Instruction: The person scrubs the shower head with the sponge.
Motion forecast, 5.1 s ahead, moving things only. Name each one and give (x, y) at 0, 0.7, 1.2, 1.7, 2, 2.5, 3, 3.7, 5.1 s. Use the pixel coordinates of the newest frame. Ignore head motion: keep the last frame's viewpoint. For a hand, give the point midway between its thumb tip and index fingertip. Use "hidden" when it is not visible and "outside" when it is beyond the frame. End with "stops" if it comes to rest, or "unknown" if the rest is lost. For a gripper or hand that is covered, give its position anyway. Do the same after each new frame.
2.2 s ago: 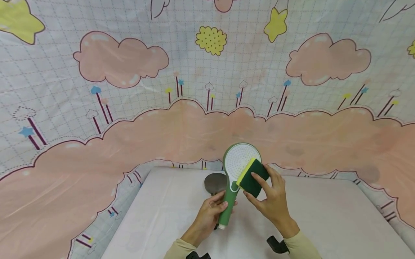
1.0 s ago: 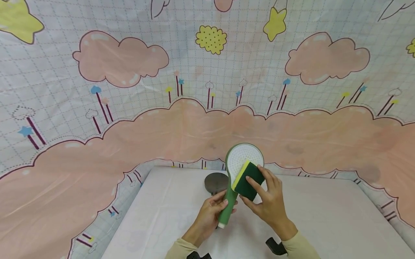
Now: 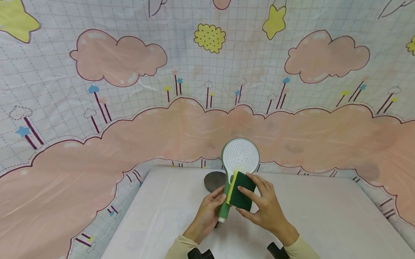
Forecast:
green shower head: (233, 173) (232, 171) (230, 170) (231, 170) (230, 170) (230, 170) (231, 171) (231, 174) (234, 184)
green and yellow sponge: (241, 191) (236, 199) (236, 197) (238, 193) (234, 200) (237, 195) (238, 194) (238, 199) (257, 179)
left hand: (222, 189) (221, 186) (221, 185) (221, 186) (220, 186) (220, 186) (222, 187) (223, 188) (222, 198)
right hand: (233, 198) (228, 208) (227, 205) (229, 202) (226, 208) (230, 203) (230, 202) (230, 207) (250, 186)

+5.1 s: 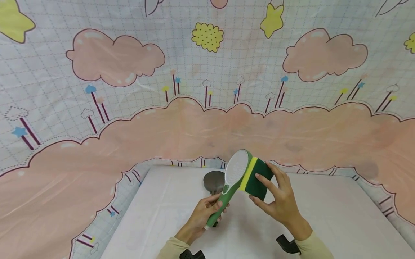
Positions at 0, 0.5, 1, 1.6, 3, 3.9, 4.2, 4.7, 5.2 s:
green shower head: (233, 183) (233, 184) (231, 187) (229, 190) (233, 189) (236, 191) (236, 191) (237, 189) (236, 185)
left hand: (221, 198) (221, 204) (217, 204) (214, 209) (217, 205) (220, 206) (223, 205) (226, 204) (226, 202)
right hand: (249, 186) (252, 187) (257, 184) (258, 185) (256, 187) (256, 184) (254, 185) (252, 181) (250, 178)

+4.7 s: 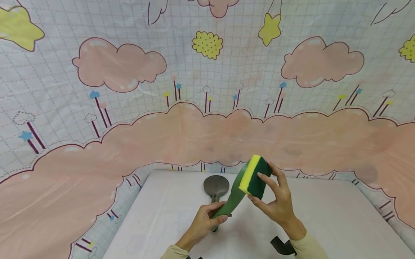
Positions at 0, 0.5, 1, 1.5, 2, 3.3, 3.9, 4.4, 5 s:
green shower head: (236, 193) (235, 188) (235, 185) (236, 183) (234, 180) (229, 180) (228, 182) (236, 184) (249, 189)
green and yellow sponge: (255, 177) (254, 175) (249, 181) (252, 181) (247, 188) (243, 207) (246, 207) (267, 202) (285, 204)
left hand: (225, 209) (226, 206) (227, 203) (226, 201) (225, 196) (225, 194) (225, 197) (234, 198) (248, 201)
right hand: (251, 185) (249, 182) (243, 188) (245, 188) (240, 196) (235, 216) (238, 215) (259, 209) (275, 211)

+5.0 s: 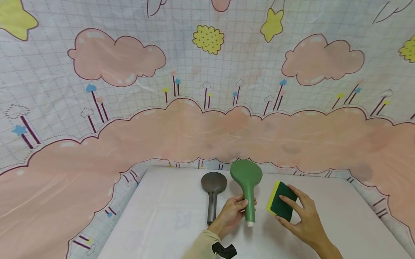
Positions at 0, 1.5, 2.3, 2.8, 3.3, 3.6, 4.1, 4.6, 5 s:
green and yellow sponge: (282, 201) (288, 206) (284, 206) (281, 205) (265, 202) (257, 202) (251, 201) (248, 199) (246, 196)
left hand: (246, 197) (247, 204) (242, 205) (224, 200) (208, 200) stops
right hand: (273, 208) (279, 212) (275, 213) (271, 211) (258, 208) (249, 208) (243, 207) (241, 204) (239, 202)

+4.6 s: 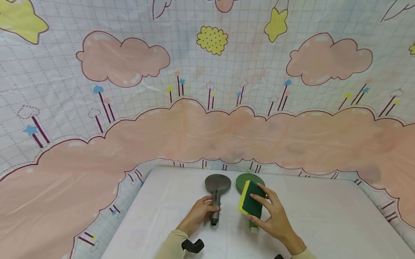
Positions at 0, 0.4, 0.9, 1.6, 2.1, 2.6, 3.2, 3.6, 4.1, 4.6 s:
gray metallic shower head: (217, 194) (219, 192) (224, 182) (224, 177) stops
green and yellow sponge: (252, 200) (249, 197) (246, 190) (235, 185) (234, 188) (241, 181) (236, 187) (241, 182) (240, 185) (250, 179)
left hand: (212, 202) (213, 202) (218, 196) (220, 195) (220, 196) (221, 198) (218, 197) stops
right hand: (244, 205) (242, 203) (239, 197) (227, 193) (226, 197) (233, 188) (228, 194) (232, 190) (232, 193) (242, 186)

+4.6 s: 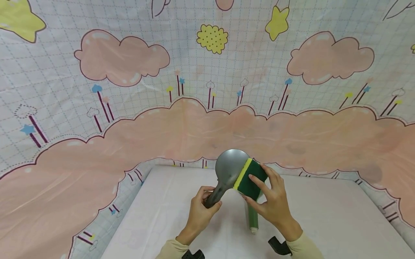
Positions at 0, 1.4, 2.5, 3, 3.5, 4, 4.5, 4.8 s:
gray metallic shower head: (226, 178) (227, 180) (228, 185) (230, 183) (231, 188) (229, 188) (232, 191) (230, 193)
right hand: (242, 187) (245, 186) (249, 182) (242, 187) (247, 182) (238, 190) (242, 185) (238, 189)

